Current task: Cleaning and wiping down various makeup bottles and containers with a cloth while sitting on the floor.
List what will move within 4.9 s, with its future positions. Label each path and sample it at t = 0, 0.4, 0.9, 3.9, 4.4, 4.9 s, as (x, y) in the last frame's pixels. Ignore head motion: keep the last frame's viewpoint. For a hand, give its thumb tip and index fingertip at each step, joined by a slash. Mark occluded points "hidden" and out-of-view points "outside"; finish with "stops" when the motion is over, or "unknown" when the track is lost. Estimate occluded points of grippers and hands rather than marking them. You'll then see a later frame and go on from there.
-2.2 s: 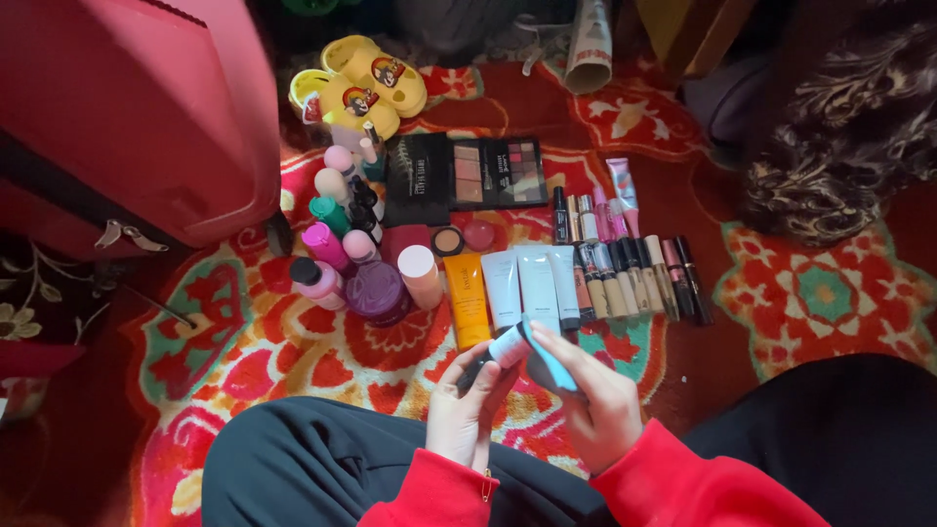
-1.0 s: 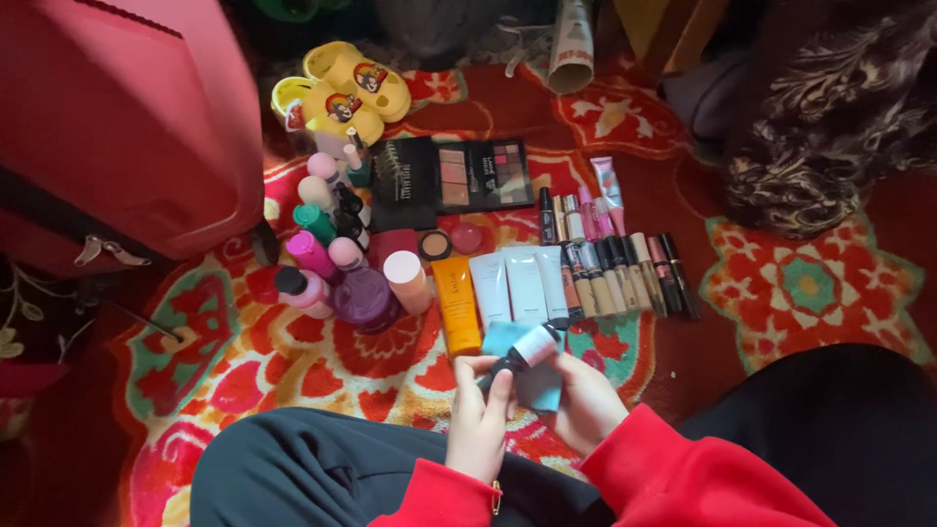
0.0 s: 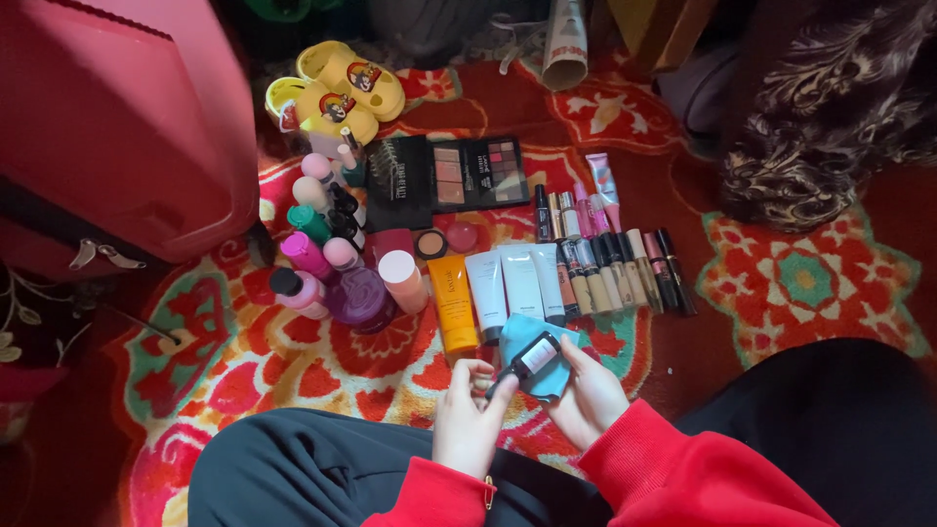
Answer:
small dark dropper bottle with white label: (530, 362) (521, 356) (526, 356) (355, 172) stops
larger dark dropper bottle with white label: (346, 202) (346, 202) (346, 202) hidden (366, 174) (514, 334)
left hand: (506, 378)/(497, 380) (499, 378)/(496, 385) (492, 381)/(491, 380) (347, 202)/(330, 193) (338, 172)/(331, 168) (502, 285)/(483, 314)

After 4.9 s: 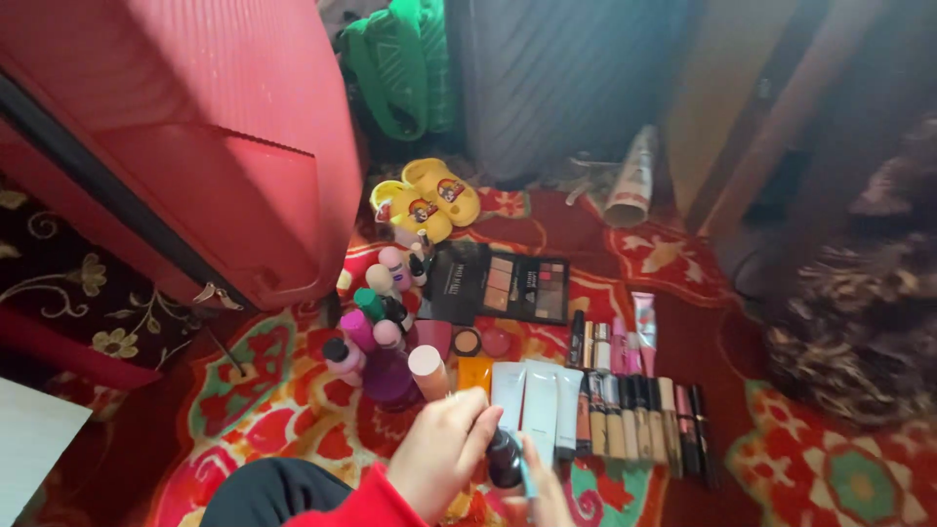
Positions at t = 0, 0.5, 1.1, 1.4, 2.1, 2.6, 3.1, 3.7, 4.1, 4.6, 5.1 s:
light blue cloth: (526, 471) (521, 503) (521, 522) (514, 514) outside outside outside outside outside (540, 519) outside
larger dark dropper bottle with white label: (504, 458) (507, 505) outside (497, 511) outside outside outside (506, 525) outside (510, 497) (492, 511)
left hand: (498, 409)/(476, 431) (522, 490)/(493, 486) (504, 520)/(497, 495) (518, 472)/(465, 492) outside/(499, 518) (504, 524)/outside (509, 488)/(467, 514) (521, 504)/(494, 497) outside/(492, 512) (520, 524)/(510, 491) outside/(498, 482)
right hand: (485, 506)/(529, 449) (495, 511)/(513, 475) outside outside/(505, 490) outside outside outside outside/(500, 524) outside outside/(502, 516) outside

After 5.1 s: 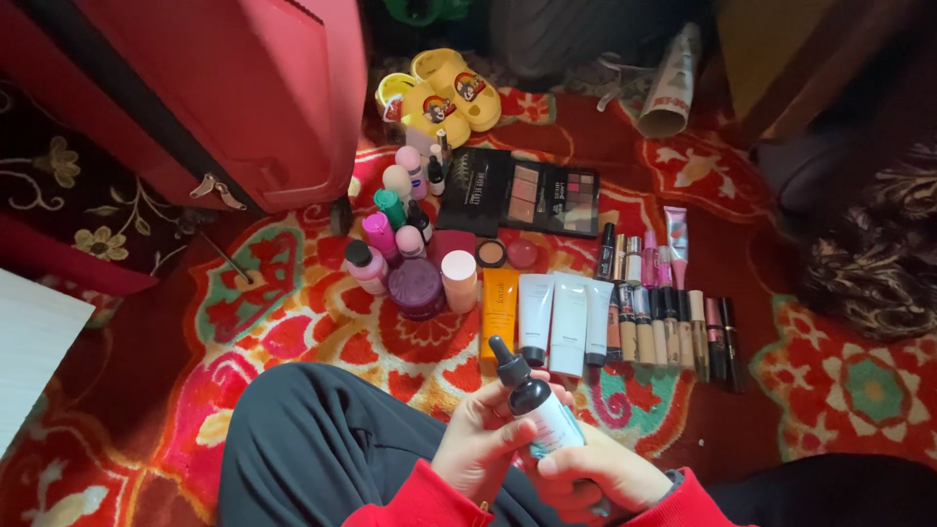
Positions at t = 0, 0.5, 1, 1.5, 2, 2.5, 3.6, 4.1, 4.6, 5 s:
light blue cloth: (564, 439) (552, 416) (541, 427) (580, 395) (579, 409) (567, 396) (564, 410) (569, 405) (562, 401) (581, 404)
larger dark dropper bottle with white label: (540, 407) (495, 373) (502, 376) (548, 414) (544, 422) (525, 389) (532, 415) (535, 411) (530, 403) (544, 417)
left hand: (531, 424)/(545, 380) (493, 381)/(485, 347) (530, 396)/(505, 363) (555, 418)/(556, 413) (521, 414)/(562, 450) (544, 409)/(515, 395) (557, 465)/(537, 461) (552, 466)/(541, 460) (536, 436)/(512, 428) (563, 478)/(553, 490)
right hand: (540, 464)/(550, 469) (558, 408)/(551, 380) (569, 397)/(531, 371) (569, 383)/(527, 368) (549, 431)/(514, 392) (543, 409)/(529, 372) (535, 430)/(517, 393) (540, 422)/(526, 395) (531, 415)/(521, 447) (563, 417)/(537, 400)

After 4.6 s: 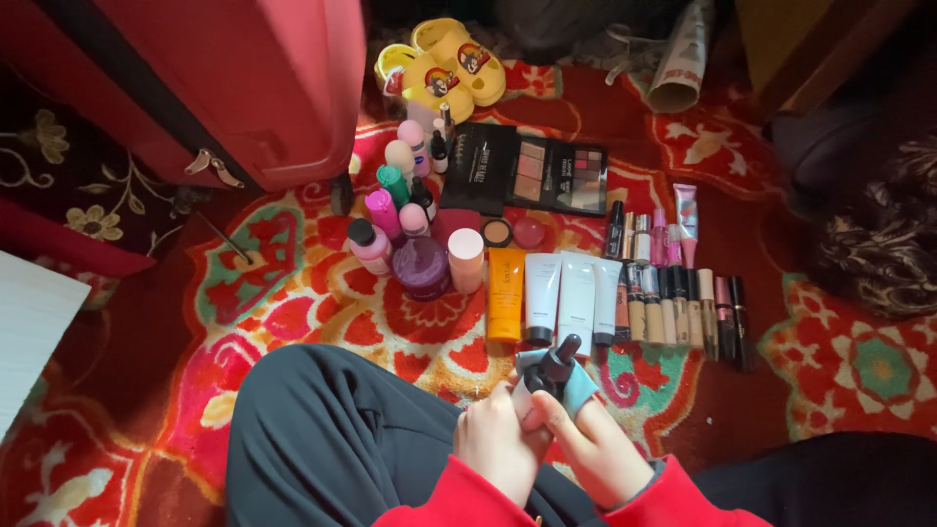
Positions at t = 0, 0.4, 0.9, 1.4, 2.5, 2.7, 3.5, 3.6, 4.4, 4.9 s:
light blue cloth: (574, 384) (592, 386) (583, 384) (573, 392) (610, 374) (598, 369) (691, 400) (705, 407) (599, 379) (593, 380)
larger dark dropper bottle with white label: (540, 385) (555, 399) (548, 398) (550, 386) (578, 431) (563, 417) (600, 462) (603, 473) (553, 373) (583, 418)
left hand: (546, 418)/(521, 411) (577, 460)/(566, 472) (580, 453)/(560, 458) (542, 399)/(500, 406) (607, 479)/(586, 485) (562, 446)/(534, 442) (595, 519)/(587, 501) (598, 522)/(592, 502) (567, 406)/(548, 400) (525, 371)/(534, 366)
right hand: (542, 397)/(531, 429) (575, 400)/(546, 382) (564, 396)/(538, 376) (545, 394)/(540, 412) (600, 361)/(582, 373) (599, 361)/(564, 370) (697, 328)/(700, 376) (712, 328)/(714, 379) (605, 365)/(608, 321) (555, 401)/(544, 394)

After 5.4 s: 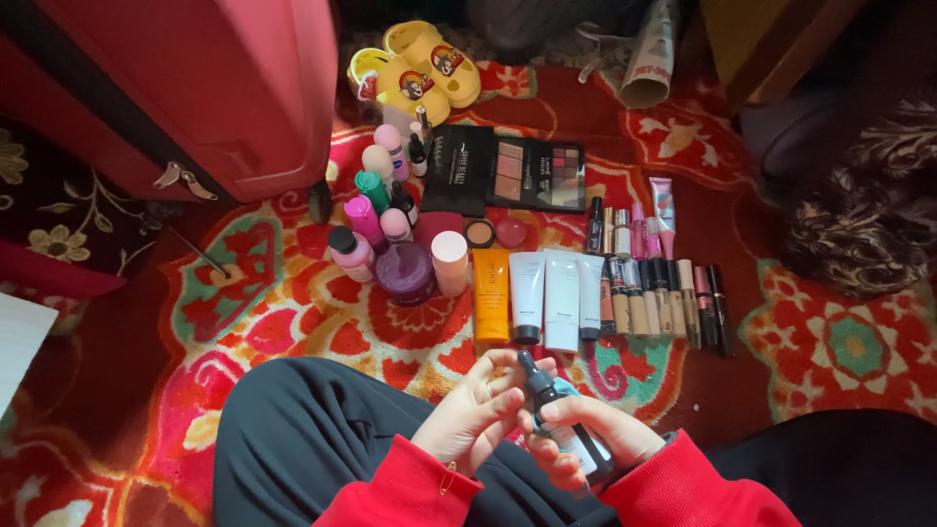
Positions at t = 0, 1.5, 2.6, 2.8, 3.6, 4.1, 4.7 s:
light blue cloth: (564, 392) (558, 413) (559, 384) (558, 383) (505, 374) (516, 360) (510, 360)
larger dark dropper bottle with white label: (567, 426) (541, 419) (530, 384) (525, 379) (484, 363) (481, 354) (481, 354)
left hand: (517, 395)/(521, 353) (521, 389)/(546, 387) (501, 361)/(511, 352) (492, 359)/(508, 350) (459, 356)/(486, 348) (448, 352)/(475, 348) (473, 354)/(477, 337)
right hand: (544, 414)/(527, 430) (515, 440)/(523, 444) (517, 415)/(533, 397) (520, 398)/(553, 392) (527, 408)/(503, 371) (544, 389)/(509, 355) (537, 388)/(514, 345)

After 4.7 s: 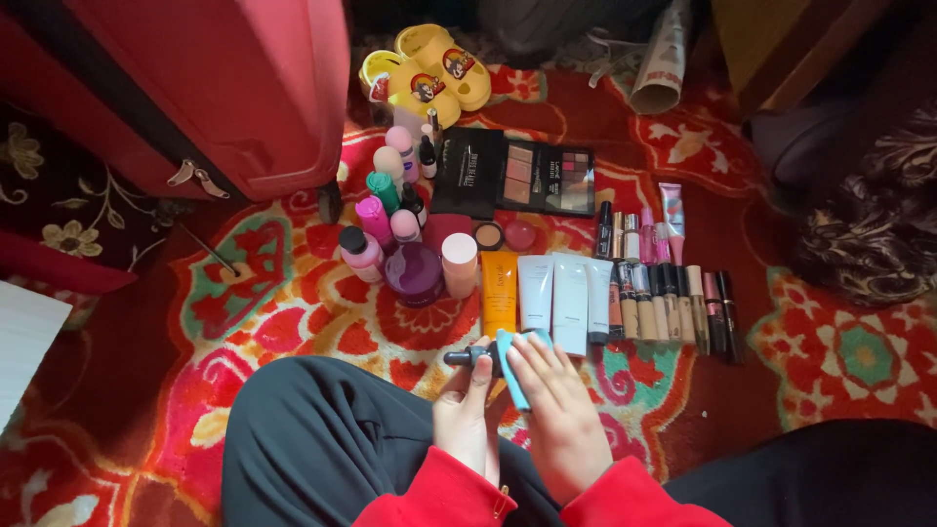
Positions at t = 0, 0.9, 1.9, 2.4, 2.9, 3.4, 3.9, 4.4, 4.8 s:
light blue cloth: (517, 366) (569, 378) (544, 395) (576, 358) (554, 383) (529, 384) (593, 365) (528, 375) (569, 393)
larger dark dropper bottle with white label: (488, 359) (532, 380) (463, 348) (515, 364) (527, 361) (511, 345) (528, 375) (498, 349) (477, 342)
left hand: (479, 359)/(483, 342) (559, 406)/(541, 398) (497, 377)/(493, 382) (549, 385)/(522, 366) (534, 387)/(501, 357) (486, 379)/(475, 347) (504, 361)/(555, 379) (486, 366)/(508, 340) (453, 344)/(492, 333)
right hand: (544, 394)/(521, 350) (565, 370)/(547, 351) (560, 370)/(531, 352) (578, 363)/(571, 339) (551, 391)/(555, 365) (543, 401)/(542, 380) (596, 379)/(606, 345) (543, 407)/(523, 389) (587, 393)/(561, 377)

